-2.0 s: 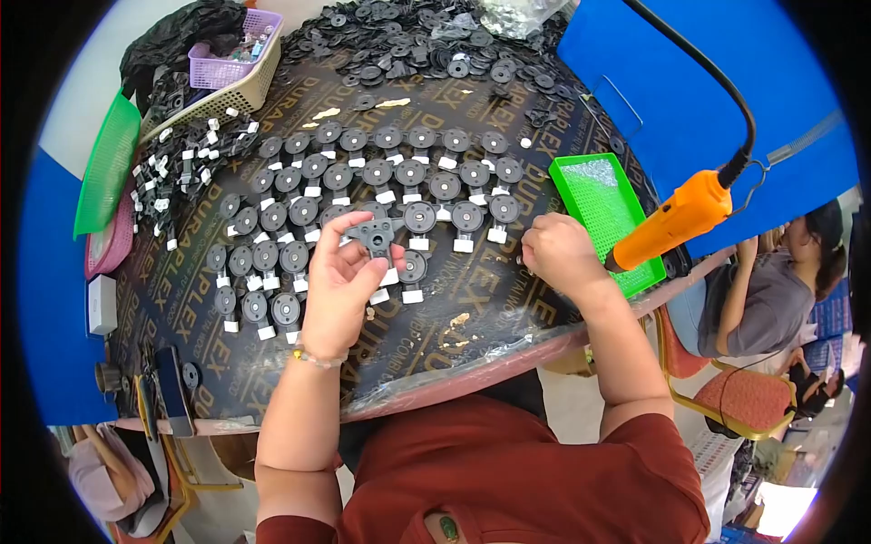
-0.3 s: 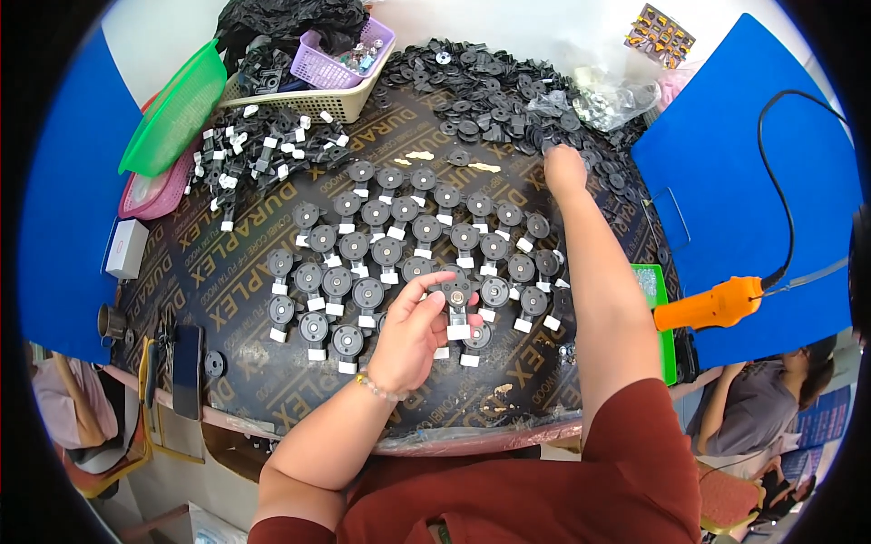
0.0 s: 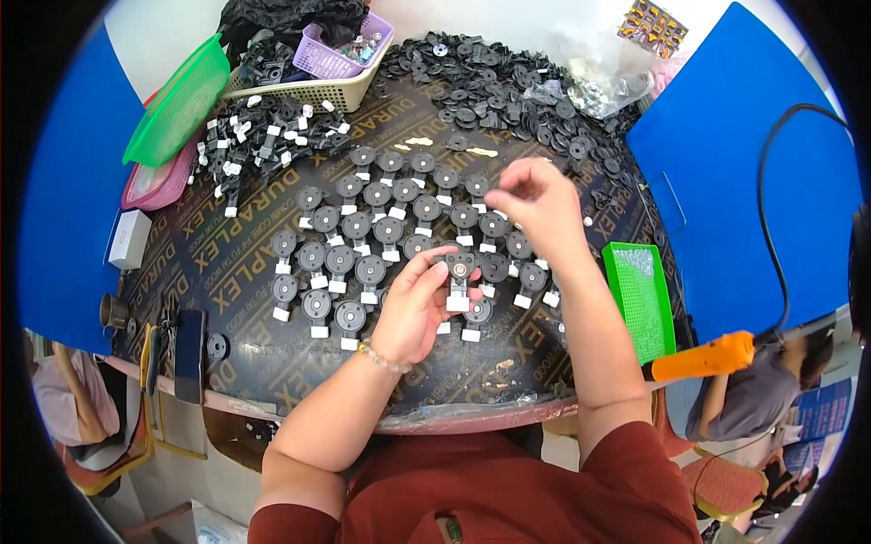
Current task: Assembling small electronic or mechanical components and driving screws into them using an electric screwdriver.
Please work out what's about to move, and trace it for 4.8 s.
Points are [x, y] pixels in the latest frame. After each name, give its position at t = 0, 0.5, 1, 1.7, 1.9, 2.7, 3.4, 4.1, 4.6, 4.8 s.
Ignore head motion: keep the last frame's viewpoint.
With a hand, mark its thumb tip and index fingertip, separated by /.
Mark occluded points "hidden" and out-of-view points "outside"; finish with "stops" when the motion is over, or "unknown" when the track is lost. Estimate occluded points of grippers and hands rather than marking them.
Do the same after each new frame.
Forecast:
black bracket with white tip: [460, 277] [468, 300] [469, 308] [407, 281] [277, 211] [287, 218] stops
black plastic disc: [514, 194] [478, 276] [482, 286] [420, 258] [281, 195] [288, 202] stops
black bracket with white tip: hidden hidden hidden hidden hidden [224, 201] [348, 227] [472, 296] [439, 280] [448, 285]
small metal bearing: hidden hidden hidden hidden hidden hidden hidden [505, 286] [490, 267] [468, 270]
left hand: [441, 264]/[458, 251] [454, 269]/[474, 257] [457, 274]/[479, 263] [418, 255]/[420, 237] [279, 186]/[267, 176] [228, 218]/[214, 202] [343, 235]/[347, 199] [473, 312]/[473, 275] [438, 263]/[456, 260] [440, 267]/[465, 262]
right hand: [491, 198]/[506, 188] [484, 303]/[478, 254] [489, 311]/[478, 262] [515, 319]/[519, 246] [521, 312]/[526, 251] [592, 293]/[592, 289] [580, 316]/[583, 318] [519, 298]/[521, 292] [502, 277]/[502, 270] [483, 283]/[483, 277]

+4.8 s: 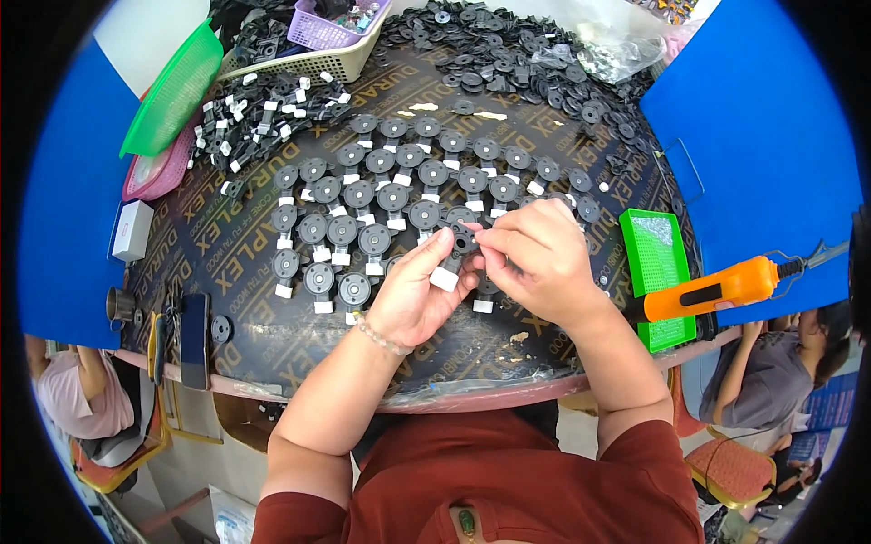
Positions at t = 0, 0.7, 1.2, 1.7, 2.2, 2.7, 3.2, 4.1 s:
black bracket with white tip: [455, 253] [436, 244] [430, 233] [441, 232] [474, 261] [475, 284] [259, 259] [262, 268]
black plastic disc: hidden [482, 85] [461, 97] [540, 320] [521, 277] [486, 262] [261, 240] [261, 250]
small metal bearing: [474, 235] [446, 228] [430, 224] [439, 220] [473, 251] hidden hidden hidden
left hand: [444, 233]/[472, 228] [439, 234]/[445, 217] [408, 218]/[433, 202] [415, 215]/[438, 200] [459, 239]/[481, 229] [466, 243]/[488, 234] [259, 232]/[247, 210] [240, 178]/[228, 149]
right hand: [491, 249]/[490, 242] [489, 91]/[488, 91] [457, 106]/[461, 82] [558, 328]/[534, 298] [515, 301]/[528, 245] [495, 287]/[495, 225] [546, 276]/[559, 227] [591, 293]/[591, 290]

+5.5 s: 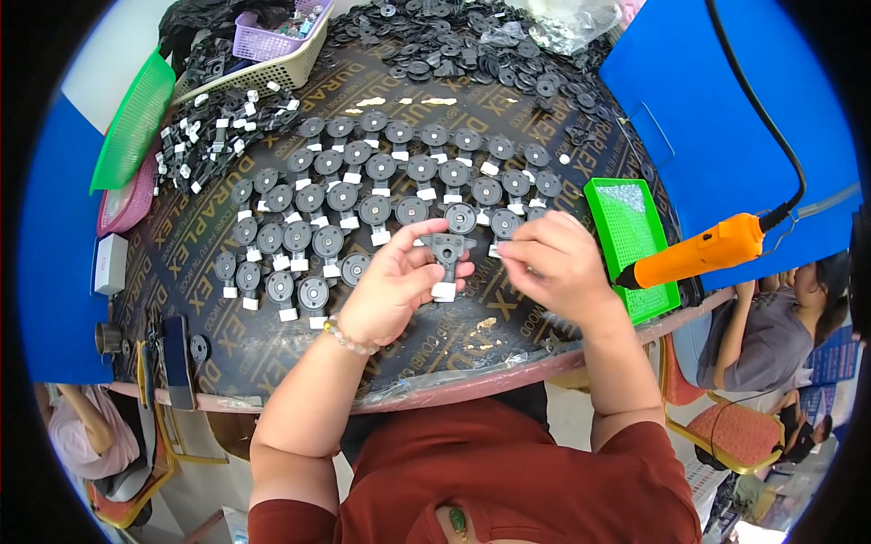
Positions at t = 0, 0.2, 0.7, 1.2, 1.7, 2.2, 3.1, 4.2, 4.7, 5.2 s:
black bracket with white tip: [446, 258] [443, 262] [417, 257] [398, 244] [397, 224] [416, 236] [452, 276] [467, 310] [494, 293] [486, 278]
black plastic disc: hidden hidden hidden [533, 93] [464, 100] [443, 220] [455, 245] [470, 285] [497, 274] [490, 259]
small metal bearing: [497, 249] [446, 248] [422, 242] [400, 237] [397, 218] [419, 222] hidden hidden hidden hidden
left hand: [444, 270]/[447, 225] [443, 271]/[446, 226] [420, 247]/[426, 227] [401, 237]/[405, 215] [382, 220]/[390, 195] [404, 224]/[412, 202] [429, 247]/[442, 225] [450, 292]/[457, 262] [316, 296]/[295, 242] [208, 190]/[206, 176]
right hand: [511, 260]/[511, 252] [468, 256]/[464, 246] [533, 108]/[537, 92] [528, 101]/[540, 101] [467, 116]/[462, 74] [441, 241]/[447, 195] [440, 273]/[454, 224] [470, 314]/[477, 268] [490, 290]/[501, 256] [529, 257]/[542, 230]

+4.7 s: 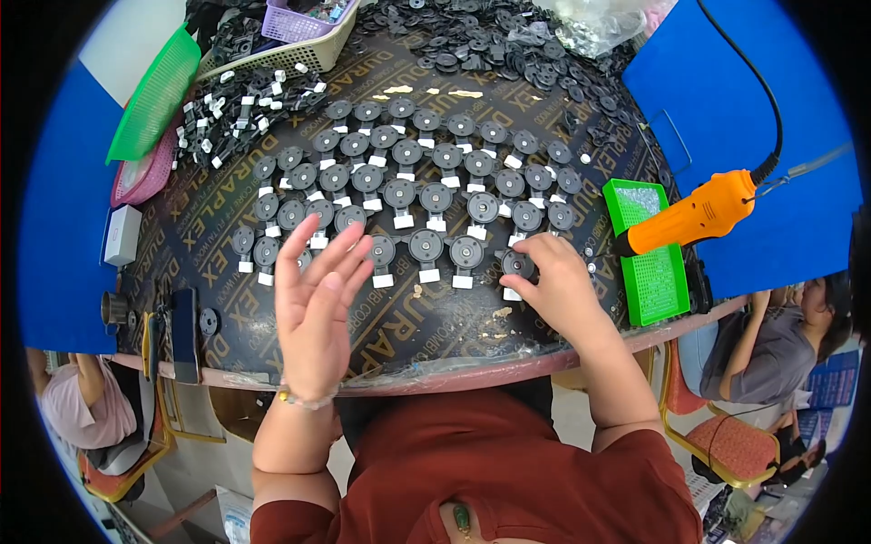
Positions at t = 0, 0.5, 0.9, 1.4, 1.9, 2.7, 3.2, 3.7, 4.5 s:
black bracket with white tip: hidden [226, 158] [217, 153] [406, 186] [453, 231] [447, 245] [435, 233] [439, 221] [461, 242]
black plastic disc: hidden hidden hidden hidden hidden hidden hidden [547, 63] [474, 218]
small metal bearing: hidden hidden hidden hidden [563, 260] hidden hidden [438, 211] hidden
left hand: [341, 273]/[322, 218] [230, 166]/[228, 152] [220, 164]/[221, 144] [395, 193]/[391, 148] [445, 243]/[448, 203] [450, 236]/[454, 218] [431, 224]/[436, 206] [419, 209]/[433, 189] [452, 237]/[456, 196]
right hand: [508, 282]/[522, 249] [549, 251]/[563, 225] [594, 258]/[593, 258] [573, 287]/[574, 288] [565, 276]/[569, 277] [558, 174]/[560, 166] [546, 84]/[557, 72] [537, 62]/[539, 57] [475, 244]/[477, 189]

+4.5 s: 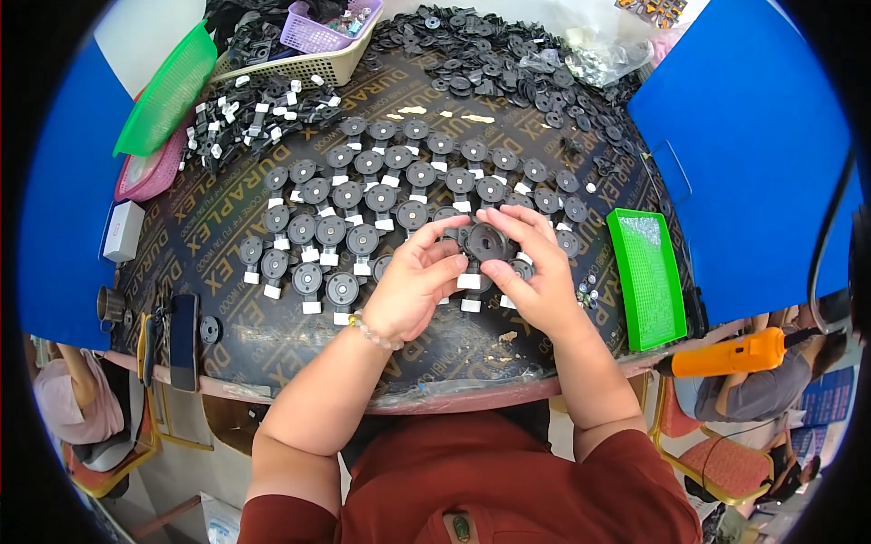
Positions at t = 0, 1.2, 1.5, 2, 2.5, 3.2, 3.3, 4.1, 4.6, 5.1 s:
black bracket with white tip: [471, 265] [475, 297] [518, 290] [542, 294] stops
black plastic disc: [486, 242] [484, 272] [528, 273] [550, 277] stops
black bracket with white tip: hidden hidden hidden hidden hidden [219, 176] [210, 164] [468, 247] [468, 254] [447, 255]
small metal bearing: hidden hidden hidden hidden hidden hidden hidden [581, 274] [470, 248] [460, 238]
left hand: [463, 260]/[467, 220] [479, 283]/[475, 238] [485, 284]/[469, 230] [455, 260]/[461, 225] [265, 154]/[258, 147] [216, 191]/[216, 177] [212, 179]/[208, 167] [473, 272]/[475, 219] [478, 268]/[473, 228] [452, 239]/[458, 229]
right hand: [485, 268]/[490, 214] [492, 301]/[478, 251] [537, 296]/[536, 249] [556, 294]/[550, 255] [585, 260]/[592, 229] [591, 289]/[591, 286] [591, 286]/[589, 285] [584, 278]/[587, 280] [502, 248]/[498, 233] [556, 117]/[563, 111]

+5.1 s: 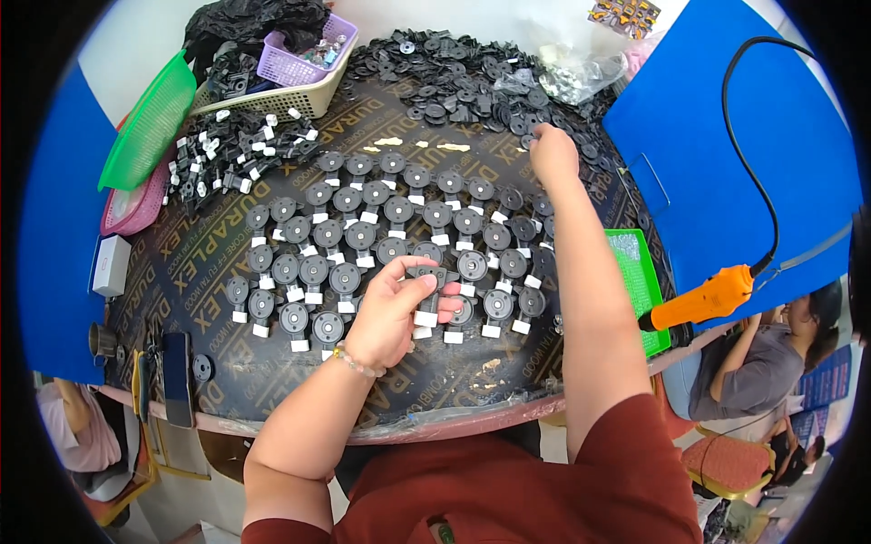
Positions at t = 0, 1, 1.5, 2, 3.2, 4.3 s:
black bracket with white tip: [427, 291] [419, 266] [417, 262] [434, 275] hidden hidden
black plastic disc: hidden hidden [515, 134] [483, 237] hidden hidden
small metal bearing: [439, 274] [419, 257] [416, 253] [435, 267] hidden hidden
left hand: [431, 276]/[436, 265] [398, 254]/[419, 238] [395, 252]/[417, 235] [412, 262]/[431, 246] [450, 535]/[502, 522] [255, 173]/[226, 175]
right hand: [531, 140]/[538, 134] [503, 156]/[506, 147] [513, 151]/[508, 147] [472, 254]/[473, 221] [566, 276]/[575, 229] [588, 289]/[588, 280]

